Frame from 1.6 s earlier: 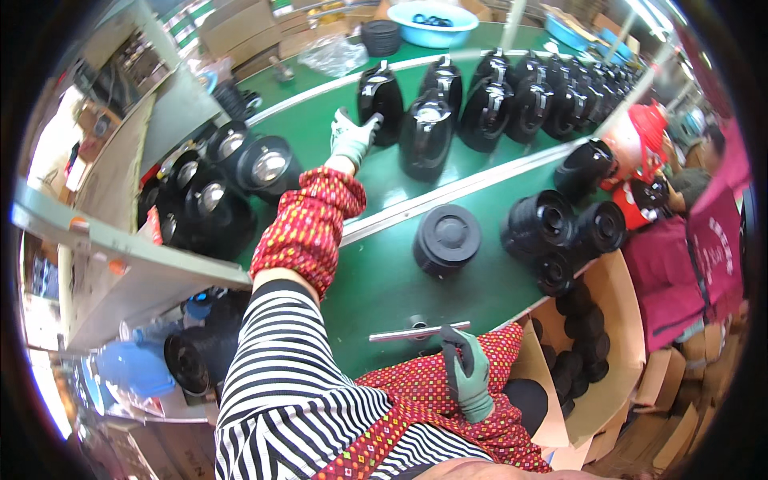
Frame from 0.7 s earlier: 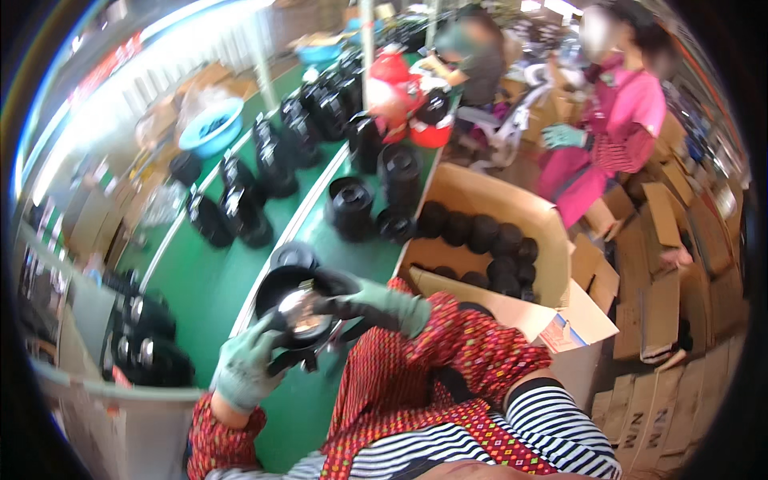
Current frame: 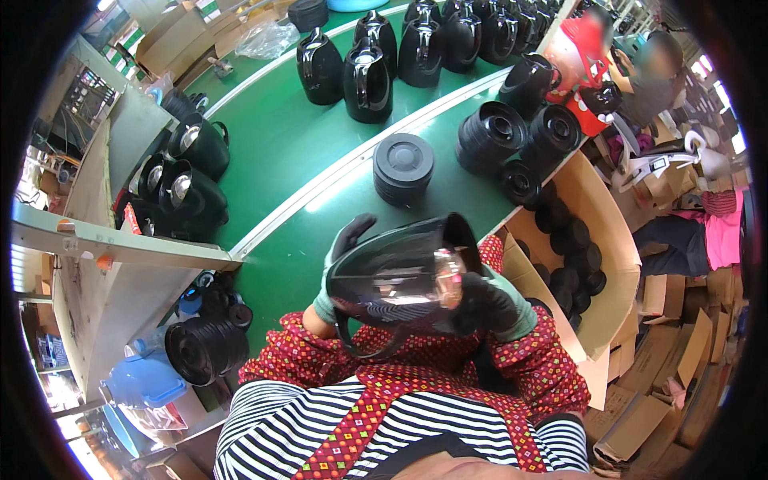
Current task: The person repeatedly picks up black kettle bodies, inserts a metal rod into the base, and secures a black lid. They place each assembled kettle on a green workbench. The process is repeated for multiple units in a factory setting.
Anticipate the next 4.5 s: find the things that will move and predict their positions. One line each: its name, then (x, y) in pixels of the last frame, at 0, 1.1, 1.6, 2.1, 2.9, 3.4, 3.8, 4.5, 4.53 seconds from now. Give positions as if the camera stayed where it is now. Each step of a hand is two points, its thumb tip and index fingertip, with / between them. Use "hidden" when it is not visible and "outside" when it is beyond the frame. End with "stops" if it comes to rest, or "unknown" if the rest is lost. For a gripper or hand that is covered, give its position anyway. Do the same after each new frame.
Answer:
black kettle body: (400, 276) (413, 296) (453, 311) (476, 317) (484, 338) (491, 313) (504, 325) (501, 368) (501, 367)
round black base lid: (403, 160) (487, 297) (539, 326) (556, 343) (538, 351) (561, 337) (544, 333) (512, 332) (511, 331)
metal T-handle wrench: (420, 252) (420, 252) (420, 252) (420, 252) (420, 252) (420, 252) (420, 252) (393, 251) (395, 250)
left hand: (380, 272)/(371, 221) (405, 321)/(419, 290) (416, 299)/(419, 267) (447, 318)/(456, 277) (458, 320)/(474, 291) (454, 292)/(464, 260) (468, 318)/(498, 295) (370, 266)/(383, 235) (373, 264)/(387, 239)
right hand: (465, 275)/(434, 263) (477, 334)/(493, 253) (545, 320)/(523, 276) (544, 332)/(531, 291) (555, 312)/(528, 291) (559, 319)/(559, 282) (552, 303)/(532, 287) (518, 346)/(512, 327) (519, 346)/(511, 328)

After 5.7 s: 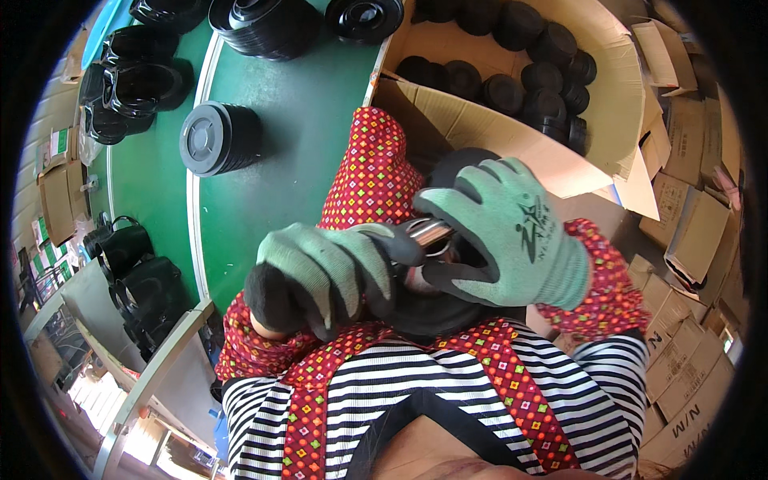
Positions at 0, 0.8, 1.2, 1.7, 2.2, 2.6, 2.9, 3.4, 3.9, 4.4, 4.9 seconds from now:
black kettle body: (430, 314) (430, 314) (424, 321) (358, 215) (139, 170) (143, 138) stops
black kettle body: (122, 247) (122, 247) (122, 247) (122, 247) (122, 247) (122, 247) (116, 239) (151, 265) (257, 270) (247, 289) (264, 277)
round black base lid: (430, 294) (430, 294) (431, 258) (405, 116) hidden hidden hidden hidden hidden hidden hidden
round black base lid: (204, 137) (204, 137) (204, 137) (204, 137) (204, 137) (204, 137) (204, 137) (204, 137) (204, 137) (204, 155) (225, 217)
metal T-handle wrench: (422, 238) (427, 219) (315, 151) (250, 253) (266, 232) (277, 220) (286, 213) (306, 185) stops
left hand: (286, 314)/(351, 335) (427, 184)/(444, 159) (294, 171)/(297, 151) (335, 319)/(286, 267) (144, 182)/(149, 179) (128, 182)/(109, 212) (119, 222)/(113, 235) (186, 285)/(165, 281) (228, 286)/(225, 245) (219, 293)/(227, 259) (243, 280)/(257, 248)
right hand: (442, 252)/(428, 193) (453, 271)/(450, 188) (437, 321)/(435, 234) (422, 105)/(382, 112) (317, 204)/(311, 168) (325, 222)/(306, 188) (317, 235)/(298, 199) (176, 252)/(178, 193) (242, 261)/(248, 225) (209, 211)/(178, 170) (227, 273)/(181, 204)

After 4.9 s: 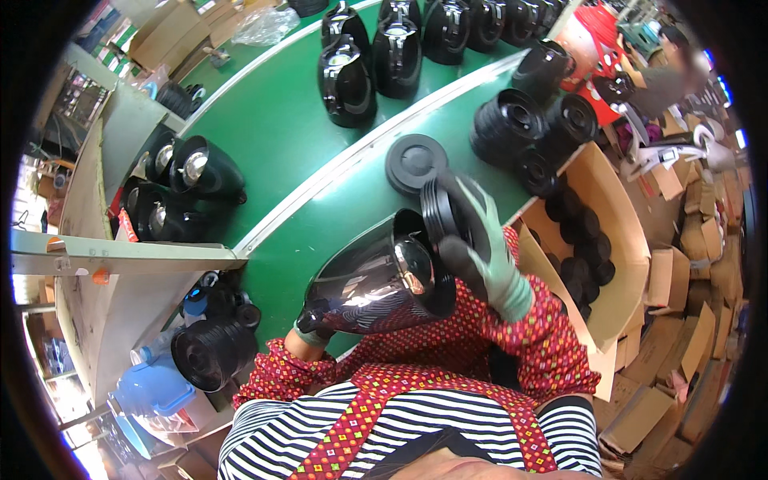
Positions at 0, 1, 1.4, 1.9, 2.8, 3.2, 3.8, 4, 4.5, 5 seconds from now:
black kettle body: (378, 278) (517, 322) (500, 327) (510, 341) (529, 339) (547, 342) (554, 350) (555, 362) (542, 359) (542, 359)
round black base lid: (442, 214) (562, 318) (554, 335) (544, 344) (572, 348) (582, 348) (606, 338) (568, 304) (527, 327) (527, 327)
metal T-handle wrench: (427, 241) (427, 241) (427, 241) (427, 241) (427, 241) (427, 241) (427, 241) (427, 241) (462, 241) (489, 261)
left hand: (360, 266)/(392, 252) (448, 292)/(453, 257) (440, 312)/(444, 269) (462, 320)/(466, 266) (454, 324)/(471, 279) (471, 301)/(477, 266) (463, 345)/(476, 301) (425, 312)/(448, 265) (429, 268)/(452, 232) (555, 364)/(584, 335)
right hand: (433, 248)/(446, 176) (590, 310)/(566, 265) (564, 327)/(565, 279) (567, 308)/(526, 283) (581, 355)/(575, 303) (587, 352)/(589, 293) (607, 313)/(593, 284) (553, 307)/(538, 291) (543, 290)/(540, 266) (536, 282)/(527, 268)

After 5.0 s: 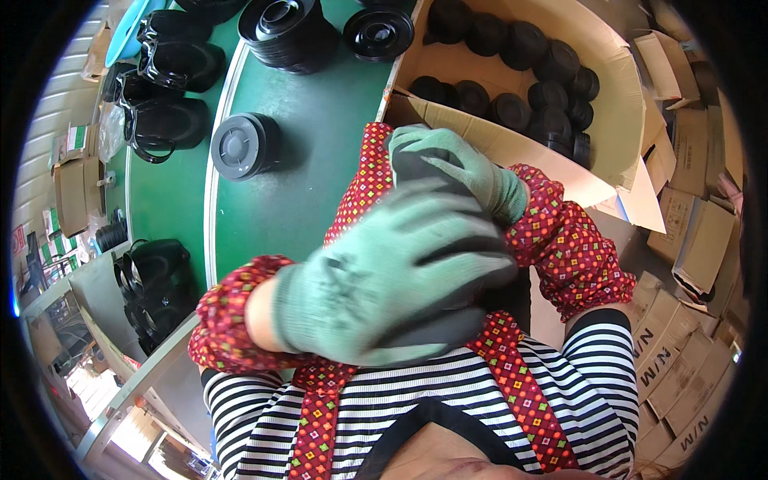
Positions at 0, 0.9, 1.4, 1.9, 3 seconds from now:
black kettle body: (429, 311) (429, 311) (429, 311) (429, 311) (175, 254)
metal T-handle wrench: (344, 200) (419, 210) (418, 232) (429, 210) (268, 251)
left hand: (456, 314)/(499, 248) (372, 328)/(393, 277) (403, 195)/(412, 151) (420, 178)/(438, 148) (213, 278)/(217, 260)
right hand: (412, 177)/(391, 166) (428, 235)/(420, 199) (446, 247)/(432, 175) (446, 233)/(455, 169) (333, 155)/(325, 135)

